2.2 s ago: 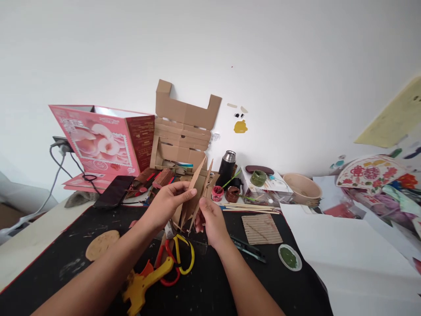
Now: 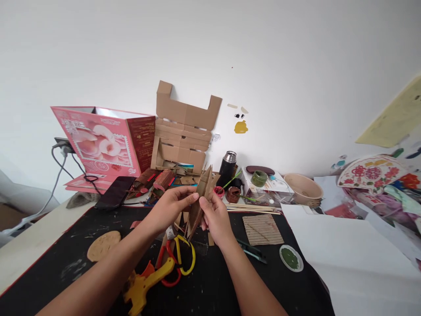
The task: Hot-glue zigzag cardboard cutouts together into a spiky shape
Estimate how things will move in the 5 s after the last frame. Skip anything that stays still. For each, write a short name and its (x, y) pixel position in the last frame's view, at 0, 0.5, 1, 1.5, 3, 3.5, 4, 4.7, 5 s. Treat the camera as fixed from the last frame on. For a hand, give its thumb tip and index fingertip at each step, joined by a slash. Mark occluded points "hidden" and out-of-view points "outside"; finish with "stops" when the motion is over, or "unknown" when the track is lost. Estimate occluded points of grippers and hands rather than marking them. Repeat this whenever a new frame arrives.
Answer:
pointed brown cardboard cutouts: (199, 200) (200, 202) (199, 205) (199, 198) (197, 196) (199, 196) (200, 200) (194, 207) (196, 210)

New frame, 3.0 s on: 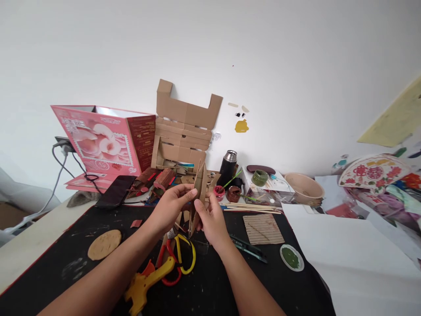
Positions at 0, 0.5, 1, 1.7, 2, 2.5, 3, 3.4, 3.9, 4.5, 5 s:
pointed brown cardboard cutouts: (197, 195) (199, 195) (200, 200) (194, 206) (196, 209) (198, 208) (200, 206) (197, 193) (193, 189) stops
left hand: (201, 191)/(199, 192) (202, 192)/(202, 191) (205, 197)/(203, 195) (202, 196)/(203, 195) (204, 198)/(200, 200) (203, 199)/(205, 200) (205, 205)/(199, 209) (203, 199)/(196, 200) (199, 192)/(192, 193) stops
right hand: (195, 198)/(196, 197) (204, 196)/(199, 201) (207, 194)/(204, 199) (200, 196)/(199, 201) (198, 198)/(199, 204) (206, 193)/(203, 201) (207, 193)/(204, 201) (198, 198)/(200, 208) (197, 200)/(197, 205) (194, 202)/(193, 207) (192, 204)/(191, 212)

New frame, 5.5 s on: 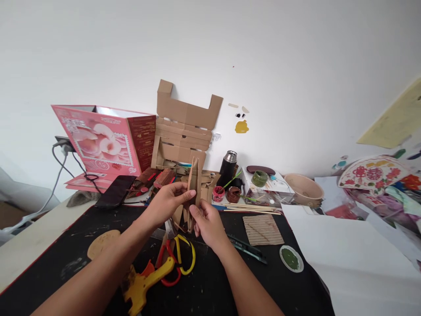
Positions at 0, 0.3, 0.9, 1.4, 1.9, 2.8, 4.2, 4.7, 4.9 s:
pointed brown cardboard cutouts: (193, 190) (192, 194) (195, 208) (194, 209) (189, 203) (87, 155) (130, 168) (172, 199) (171, 202)
yellow hot glue gun: (144, 283) (144, 283) (144, 283) (144, 283) (144, 283) (144, 283) (193, 204) (221, 199) (220, 200)
left hand: (200, 193)/(193, 196) (198, 194)/(191, 198) (200, 199)/(201, 198) (197, 196)/(195, 199) (192, 192)/(188, 196) (85, 137)/(89, 134) (135, 151)/(139, 153) (174, 187)/(176, 188) (173, 191)/(175, 191)
right hand: (191, 205)/(191, 212) (200, 200)/(196, 216) (204, 195)/(201, 210) (203, 196)/(200, 211) (201, 197)/(197, 210) (136, 248)/(137, 249) (186, 210)/(185, 213) (214, 197)/(209, 202) (211, 198)/(206, 205)

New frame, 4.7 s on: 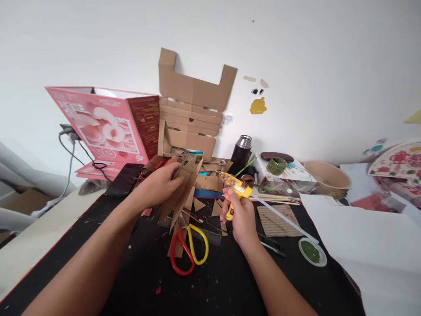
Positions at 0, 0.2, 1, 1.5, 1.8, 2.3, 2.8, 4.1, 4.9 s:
pointed brown cardboard cutouts: (182, 189) (181, 191) (176, 184) (180, 186) (182, 189) (184, 195) (189, 203) (194, 203) (194, 203)
yellow hot glue gun: (236, 189) (235, 190) (234, 189) (228, 190) (223, 191) (227, 192) (230, 191) (227, 193) (227, 193)
left hand: (183, 175)/(185, 177) (182, 179)/(184, 179) (188, 175)/(187, 166) (194, 179)/(194, 174) unknown
right hand: (229, 187)/(222, 191) (226, 189)/(219, 195) (233, 187)/(221, 193) (229, 191)/(215, 199) (229, 192)/(211, 204) (223, 193)/(214, 206) (223, 193)/(219, 204) (222, 194)/(220, 201) (222, 195)/(220, 205)

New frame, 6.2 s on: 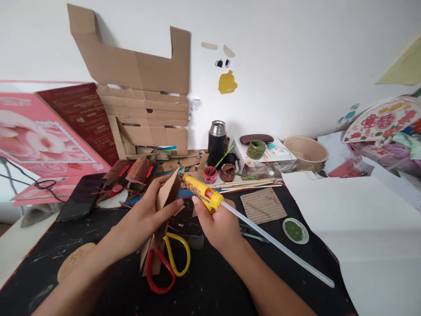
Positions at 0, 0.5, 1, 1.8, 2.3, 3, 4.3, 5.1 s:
right hand: (195, 197)/(195, 202) (196, 196)/(196, 201) (197, 196)/(196, 197) (198, 195)/(195, 192) (199, 194)/(196, 191) (200, 193)/(198, 190) (196, 198)/(195, 200) (193, 199)/(194, 202)

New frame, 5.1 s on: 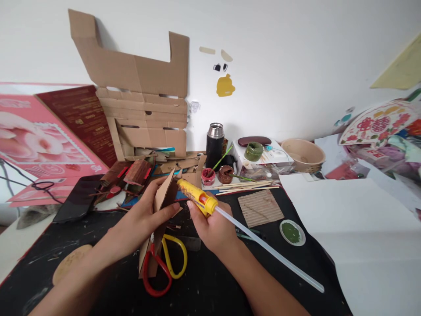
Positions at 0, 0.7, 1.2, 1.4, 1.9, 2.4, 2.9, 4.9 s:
pointed brown cardboard cutouts: (158, 218) (157, 217) (157, 217) (157, 217) (157, 217) (156, 217) (157, 217) outside
yellow hot glue gun: (197, 197) (197, 196) (197, 196) (197, 196) (197, 197) (198, 196) (198, 196) (94, 278)
left hand: (182, 199)/(175, 178) (182, 197)/(174, 177) (181, 198)/(174, 178) (182, 198)/(173, 178) (182, 198)/(173, 178) (181, 197)/(173, 178) (182, 198)/(173, 177) outside/(31, 142)
right hand: (190, 201)/(192, 204) (189, 201)/(191, 203) (190, 201)/(193, 204) (190, 201)/(192, 204) (189, 202)/(191, 202) (190, 201)/(192, 204) (191, 200)/(193, 203) (96, 294)/(107, 264)

